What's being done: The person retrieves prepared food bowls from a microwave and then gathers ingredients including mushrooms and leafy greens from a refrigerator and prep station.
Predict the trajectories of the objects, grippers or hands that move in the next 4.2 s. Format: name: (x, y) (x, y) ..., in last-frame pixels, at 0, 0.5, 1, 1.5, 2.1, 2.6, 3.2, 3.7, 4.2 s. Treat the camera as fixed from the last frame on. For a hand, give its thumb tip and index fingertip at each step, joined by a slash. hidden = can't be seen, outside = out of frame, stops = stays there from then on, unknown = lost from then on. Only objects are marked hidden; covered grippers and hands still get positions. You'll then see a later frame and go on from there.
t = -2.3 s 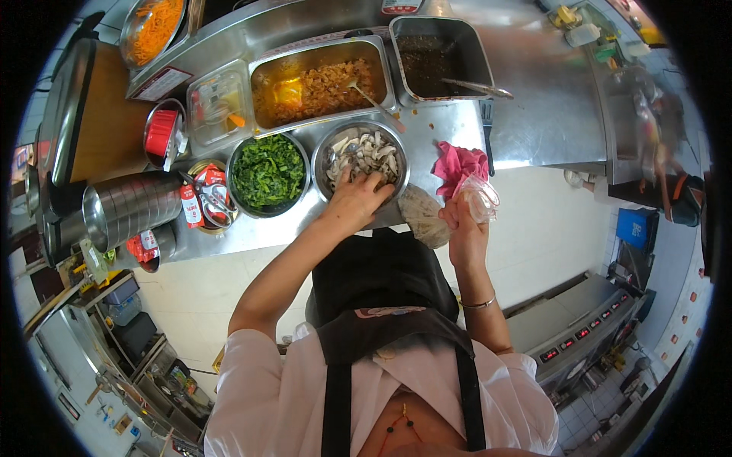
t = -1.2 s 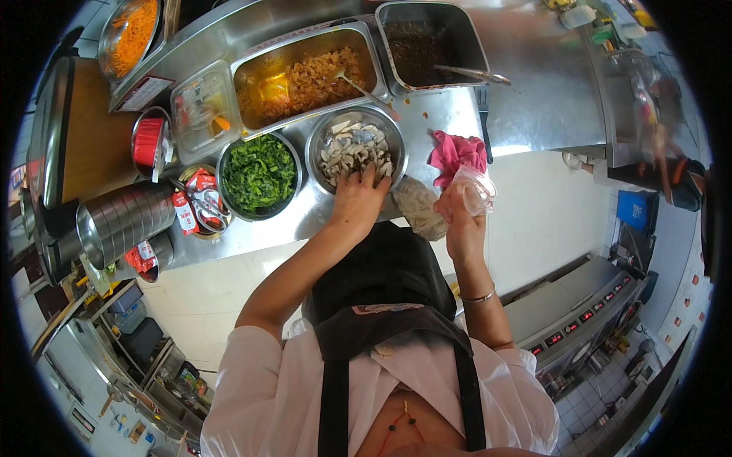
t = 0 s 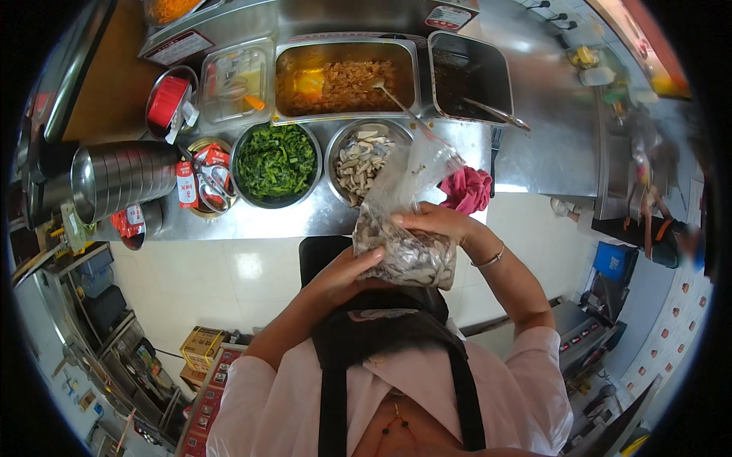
clear plastic bag of sliced mushrooms: (405, 234) (390, 213) (392, 209) (399, 216) (403, 218) (416, 225) (433, 220) (448, 210) (454, 204)
left hand: (383, 252)/(392, 240) (377, 239)/(381, 225) (379, 239)/(382, 222) (351, 204)/(382, 210) (370, 198)/(383, 200) (385, 207)/(380, 188) (411, 234)/(419, 223) (428, 231)/(433, 212) (350, 156)/(341, 126)
right hand: (396, 216)/(393, 230) (416, 202)/(400, 203) (427, 190)/(411, 194) (435, 193)/(417, 183) (439, 201)/(420, 195) (461, 216)/(440, 208) (452, 258)/(453, 228) (446, 221)/(457, 188) (465, 212)/(468, 195)

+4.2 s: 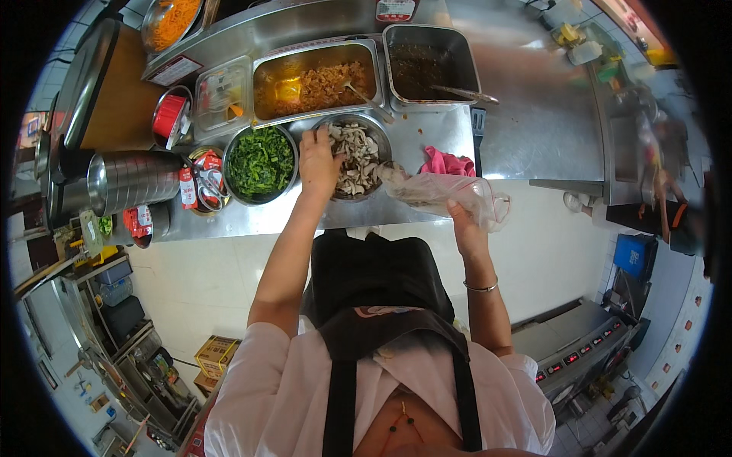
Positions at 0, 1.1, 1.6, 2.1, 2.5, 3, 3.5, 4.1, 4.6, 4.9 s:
clear plastic bag of sliced mushrooms: (440, 194) (424, 209) (415, 207) (400, 219) (403, 217) (311, 284) (232, 338) (220, 264) (224, 249) (214, 247)
stainless steel refrigerator door: hidden hidden hidden hidden hidden hidden (135, 266) (150, 236) (156, 253) (176, 275)
left hand: (338, 156)/(326, 128) (412, 232)/(411, 208) (386, 179)/(389, 186) (376, 201)/(372, 204) (401, 218)/(400, 219) (316, 296)/(312, 286) (234, 303)/(245, 306) (196, 220)/(206, 205) (209, 277)/(223, 269) (212, 332)/(213, 323)
right hand: (451, 202)/(455, 185) (429, 210)/(435, 203) (461, 221)/(470, 218) (421, 237)/(428, 234) (423, 226)/(426, 204) (323, 293)/(329, 287) (247, 319)/(223, 308) (231, 262)/(239, 260) (232, 248)/(239, 248) (219, 242)/(224, 238)

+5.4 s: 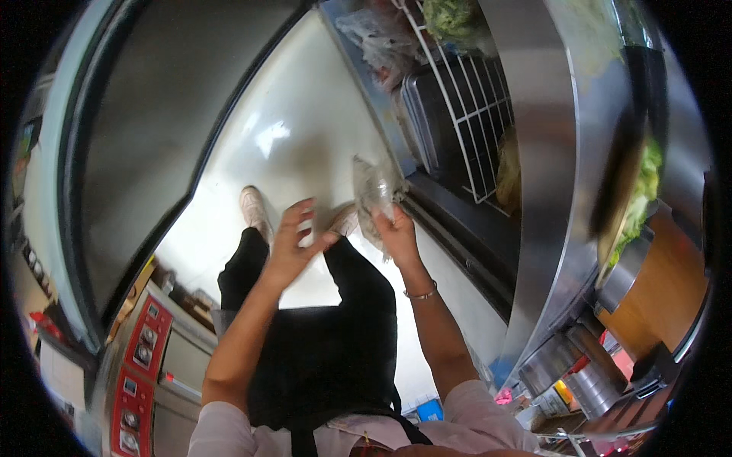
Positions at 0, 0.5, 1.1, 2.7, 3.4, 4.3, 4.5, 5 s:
clear plastic bag of sliced mushrooms: (376, 197) (310, 153) (378, 111) (434, 121) hidden hidden hidden hidden
stainless steel refrigerator door: (154, 131) (154, 131) (154, 131) (154, 131) (181, 38) (271, 92) (271, 92) hidden
rectangular metal tray with lid: (440, 126) (440, 126) (439, 103) (452, 106) hidden hidden hidden hidden
pink cloth: (503, 396) (503, 396) (503, 396) (503, 396) (503, 396) (503, 396) (529, 379) (523, 359)
left hand: (329, 238)/(317, 201) (346, 166)/(347, 153) (389, 91)/(388, 89) (421, 87)/(424, 80) (204, 109)/(196, 77) (376, 268)/(371, 246) (465, 368)/(474, 359) (522, 344)/(525, 332)
right hand: (373, 214)/(374, 206) (407, 155)/(399, 151) (436, 157)/(431, 151) (460, 167)/(461, 157) (357, 227)/(356, 223) (458, 362)/(464, 359) (506, 354)/(516, 355) (524, 346)/(522, 341)

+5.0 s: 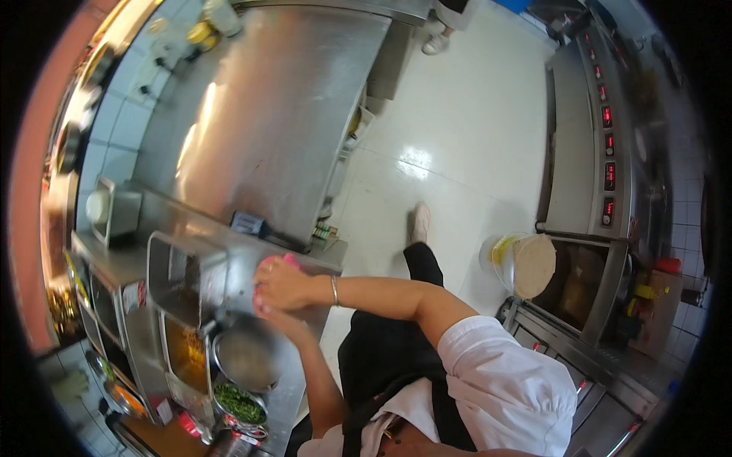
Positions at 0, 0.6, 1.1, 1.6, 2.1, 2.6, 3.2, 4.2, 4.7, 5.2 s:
pink cloth: (274, 278) (331, 313) stops
black microwave door: hidden (303, 169) (329, 196) (381, 251) (384, 244) (355, 174) hidden hidden hidden hidden
steel bowl of mixed vegetables and meat: hidden hidden (271, 147) (322, 156) (376, 168) (476, 131) (352, 93) (135, 13) (97, 29) (97, 29)
steel bowl of mixed vegetables and meat: (97, 66) (97, 66) (97, 66) (97, 66) (97, 66) (97, 66) (97, 66) (97, 66) (101, 71) (69, 87)
steel bowl of mixed vegetables and meat: (66, 149) (66, 149) (66, 149) (66, 149) (66, 149) (66, 149) (66, 149) (66, 149) (66, 149) (67, 164)
left hand: (267, 304)/(256, 295) (369, 239)/(345, 223) (352, 212)/(342, 214) (363, 271)/(353, 271) (373, 265)/(375, 263) (351, 207)/(340, 201) (421, 205)/(423, 193) (289, 238)/(274, 225) (284, 209)/(275, 199) (279, 218)/(274, 208)
right hand: (265, 302)/(265, 292) (336, 127)/(332, 111) (344, 145)/(342, 152) (311, 179)/(307, 174) (383, 171)/(381, 158) (509, 142)/(497, 126) (415, 86)/(384, 77) outside (124, 52)/(129, 57) (80, 157)/(84, 163)

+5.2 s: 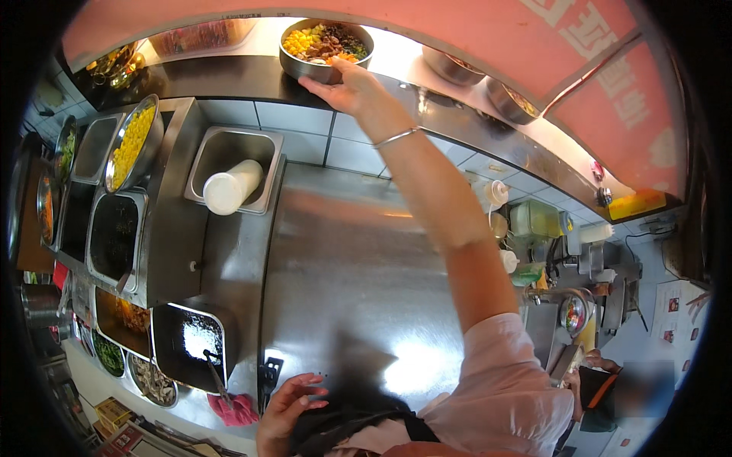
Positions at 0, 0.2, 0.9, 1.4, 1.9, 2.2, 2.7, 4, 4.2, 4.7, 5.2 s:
stainless steel refrigerator door: hidden hidden hidden hidden (88, 291) (88, 291) (88, 291) (84, 311) (81, 329) (67, 339) (46, 322)
left hand: (308, 397)/(311, 376) (304, 401)/(305, 381) (333, 454)/(337, 430) outside outside outside/(143, 448) (102, 425)/(103, 418) (66, 359)/(71, 358) (65, 357)/(69, 352) (64, 376)/(57, 374) (93, 300)/(95, 297)
right hand: (333, 58)/(323, 60) (345, 42)/(340, 42) (347, 365)/(337, 363) (292, 453)/(288, 449) (193, 452)/(191, 448) (159, 424)/(158, 422) (97, 382)/(97, 380) (95, 332)/(94, 326) (107, 383)/(107, 377) (128, 352)/(127, 345) (127, 291)/(127, 290)

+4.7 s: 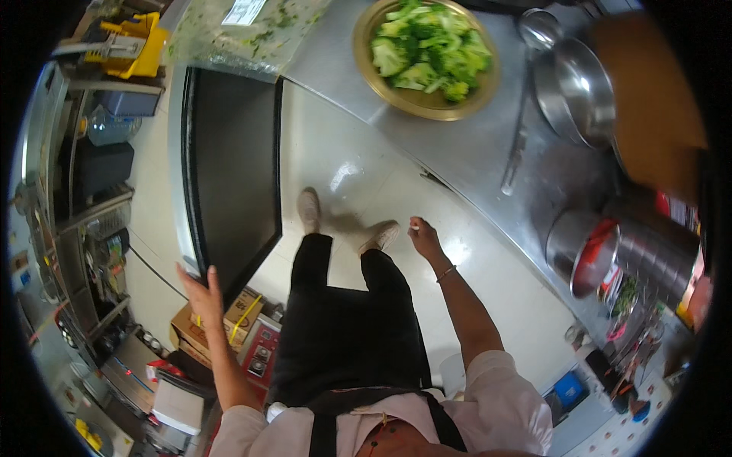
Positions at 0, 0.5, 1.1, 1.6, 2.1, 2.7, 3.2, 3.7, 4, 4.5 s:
stainless steel refrigerator door: (229, 177) (187, 138) stops
rectangular metal tray with lid: hidden (407, 113) (395, 110) (388, 118) (348, 149) (303, 222) (262, 320) hidden hidden hidden
left hand: (211, 270)/(179, 264) (362, 128)/(358, 122) (339, 85)/(340, 83) (319, 114)/(326, 110) (275, 183)/(286, 189) (260, 324)/(246, 311) (205, 415)/(183, 381) unknown
right hand: (409, 229)/(410, 219) (435, 144)/(431, 142) (419, 158)/(421, 156) (433, 153)/(433, 148) (411, 182)/(405, 179) (414, 225)/(403, 215) (373, 312)/(355, 292) unknown

